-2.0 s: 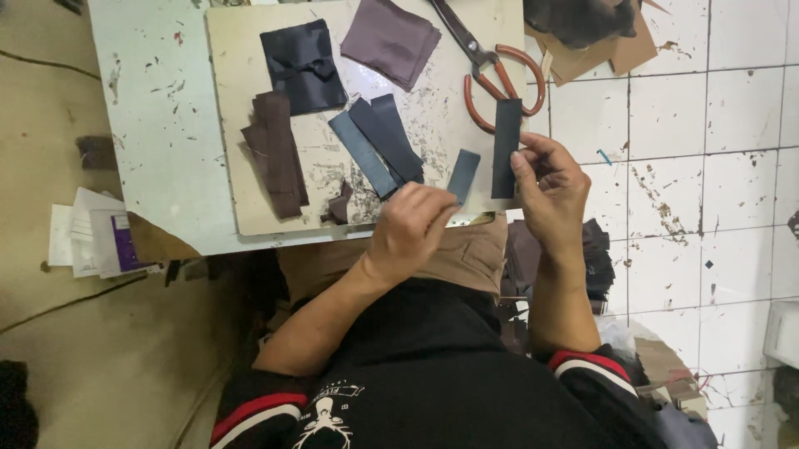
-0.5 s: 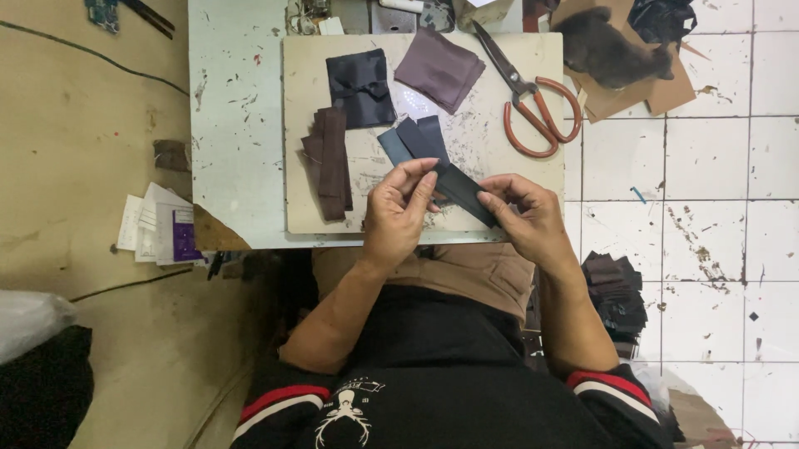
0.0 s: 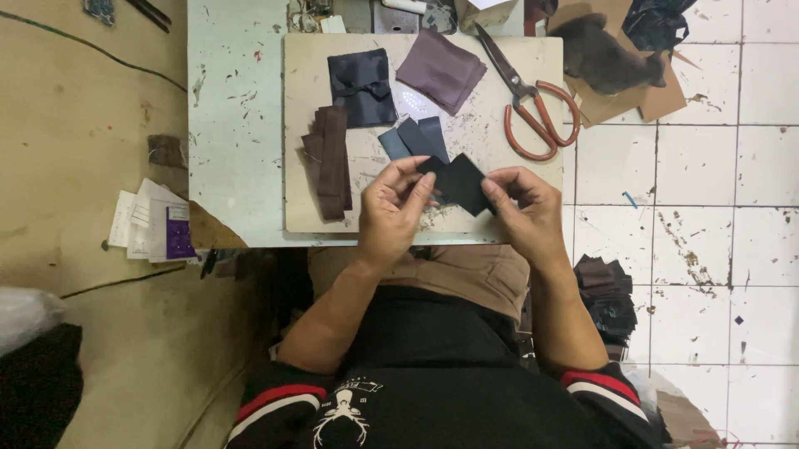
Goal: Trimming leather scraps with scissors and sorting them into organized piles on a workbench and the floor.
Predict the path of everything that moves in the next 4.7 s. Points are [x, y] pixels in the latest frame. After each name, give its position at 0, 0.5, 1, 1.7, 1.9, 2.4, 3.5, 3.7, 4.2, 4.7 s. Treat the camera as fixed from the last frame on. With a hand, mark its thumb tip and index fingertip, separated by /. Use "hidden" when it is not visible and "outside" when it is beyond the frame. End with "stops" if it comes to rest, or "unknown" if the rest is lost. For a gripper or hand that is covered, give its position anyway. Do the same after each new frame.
dark navy leather strip: [436, 173] [391, 182] [365, 151] stops
wide dark leather strip: [466, 183] [425, 160] [437, 162] [478, 155] [502, 152] stops
dark blue leather strip: [431, 137] [431, 137] [431, 137] [431, 137] [431, 137] [437, 145] [474, 127] stops
left hand: [429, 176]/[427, 158] [377, 165]/[365, 135] [360, 163]/[352, 138] [399, 170]/[395, 148] [411, 162]/[407, 139] [414, 164]/[413, 148] [416, 169]/[418, 155] stops
right hand: [485, 180]/[486, 176] [431, 172]/[443, 154] [441, 174]/[453, 162] [470, 160]/[478, 161] [491, 154]/[516, 138] [464, 166]/[463, 157] [443, 186]/[455, 161] [441, 180]/[448, 164] [457, 171]/[453, 160] [475, 162]/[472, 144]

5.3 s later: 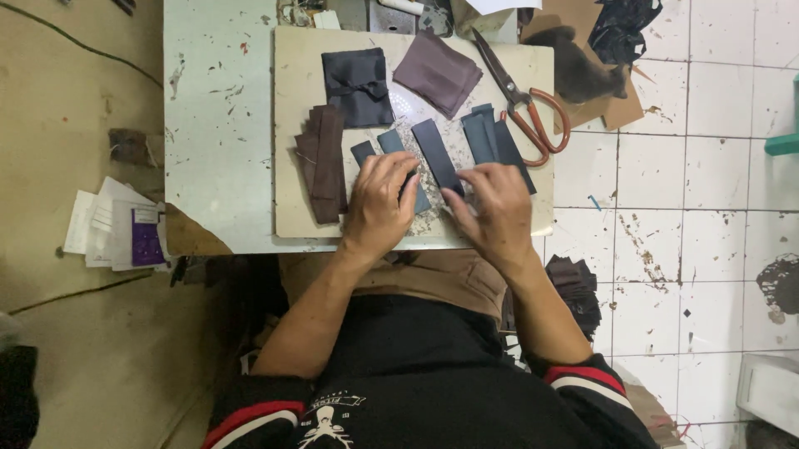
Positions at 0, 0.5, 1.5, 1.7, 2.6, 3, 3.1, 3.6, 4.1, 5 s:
dark navy leather strip: [363, 153] [363, 153] [363, 153] [363, 153] [363, 153] [363, 153] [363, 153] [363, 153] [363, 153] [397, 183]
dark blue leather strip: [437, 157] [437, 157] [437, 157] [437, 157] [443, 156] [443, 154] [442, 154] [462, 143] [489, 153] [494, 141]
blue-grey leather strip: hidden hidden hidden hidden [438, 168] [438, 168] [438, 168] [437, 156] [468, 164] [468, 164]
left hand: [418, 174]/[419, 163] [418, 175]/[418, 163] [415, 175]/[418, 162] [414, 175]/[417, 162] [414, 175]/[418, 164] [415, 175]/[418, 164] [414, 175]/[418, 163] [415, 175]/[419, 163] [351, 176]/[352, 150] [347, 177]/[345, 152]
right hand: [453, 187]/[462, 174] [463, 177]/[462, 176] [447, 190]/[453, 178] [456, 185]/[458, 173] [465, 184]/[470, 170] [460, 185]/[468, 172] [462, 184]/[468, 172] [449, 200]/[446, 185] [524, 170]/[530, 159] [408, 200]/[407, 183]

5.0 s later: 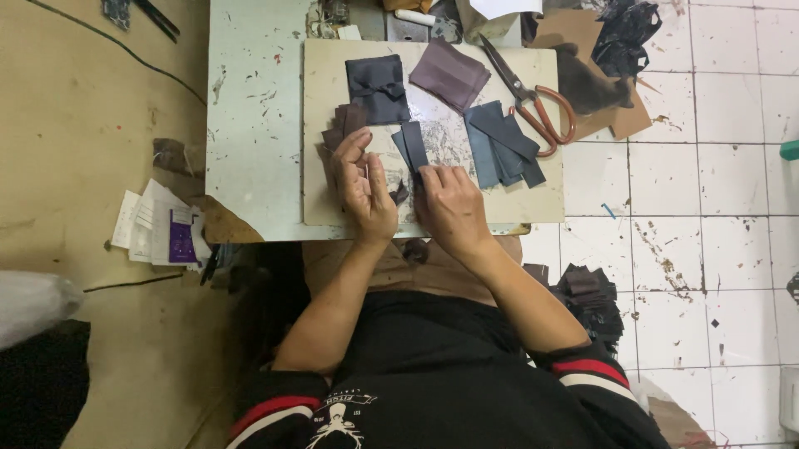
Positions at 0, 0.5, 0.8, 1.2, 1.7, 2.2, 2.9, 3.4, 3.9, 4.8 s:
dark navy leather strip: [416, 152] [434, 163] [447, 189] [438, 226] [432, 225] [455, 219] [433, 210] [418, 199] [448, 196] [434, 171]
blue-grey leather strip: [402, 146] [435, 170] [444, 195] [419, 208] [409, 206] [439, 198] [421, 190] [405, 177] [437, 175] [424, 174]
left hand: [370, 159]/[368, 136] [400, 168]/[401, 155] [433, 189]/[418, 162] [428, 226]/[403, 186] [426, 224]/[407, 190] [444, 211]/[438, 217] [428, 207]/[420, 219] [409, 193]/[404, 202] [433, 191]/[432, 188] [368, 151]/[351, 135]
right hand: [424, 191]/[422, 173] [450, 194]/[451, 169] [459, 213]/[466, 184] [450, 249]/[445, 223] [455, 226]/[445, 230] [462, 211]/[467, 207] [436, 199]/[441, 189] [426, 189]/[430, 179] [447, 186]/[450, 177] [442, 167]/[440, 153]

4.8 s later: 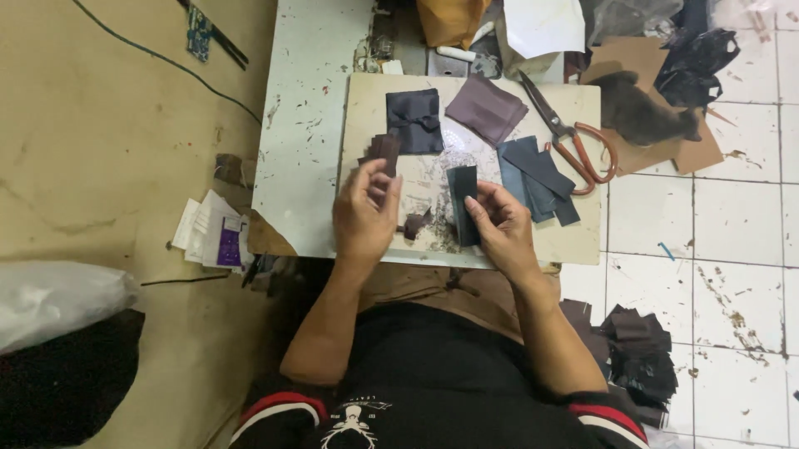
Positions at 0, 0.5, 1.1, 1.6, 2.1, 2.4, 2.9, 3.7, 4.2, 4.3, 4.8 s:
bundle of brown leather strips: [382, 152] [386, 168] [386, 167] [351, 166] [350, 132] [359, 135] [355, 142] hidden hidden hidden hidden
dark navy leather strip: [464, 203] [453, 204] [454, 205] [451, 201] [452, 195] [456, 199] [466, 198] [611, 372] [566, 400] [559, 400] [556, 419]
left hand: [400, 182]/[385, 167] [396, 182]/[370, 160] [396, 178]/[379, 162] [368, 157]/[358, 160] [373, 145]/[334, 122] [378, 146]/[341, 117] [412, 175]/[399, 153] [650, 372]/[654, 367] [673, 399]/[677, 395] [676, 399]/[681, 398] [694, 439]/[695, 439]
right hand: [473, 200]/[472, 186] [460, 202]/[459, 187] [462, 203]/[460, 190] [459, 198]/[459, 182] [458, 193]/[459, 174] [462, 194]/[464, 176] [477, 190]/[477, 176] [618, 372]/[626, 366] [570, 402]/[568, 405] [564, 404]/[562, 406] [557, 419]/[552, 422]

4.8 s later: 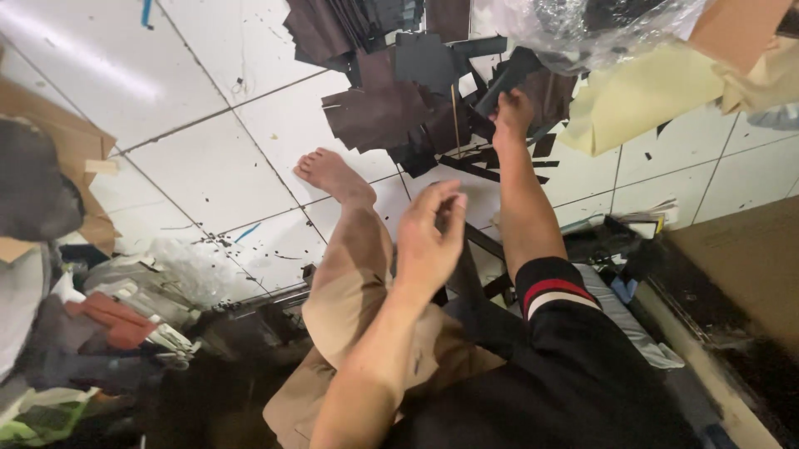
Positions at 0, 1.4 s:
dark navy leather strip: [502, 87] [473, 41]
left hand: [459, 199]/[458, 185] [473, 166]/[469, 151]
right hand: [502, 90]/[508, 90] [490, 50]/[483, 44]

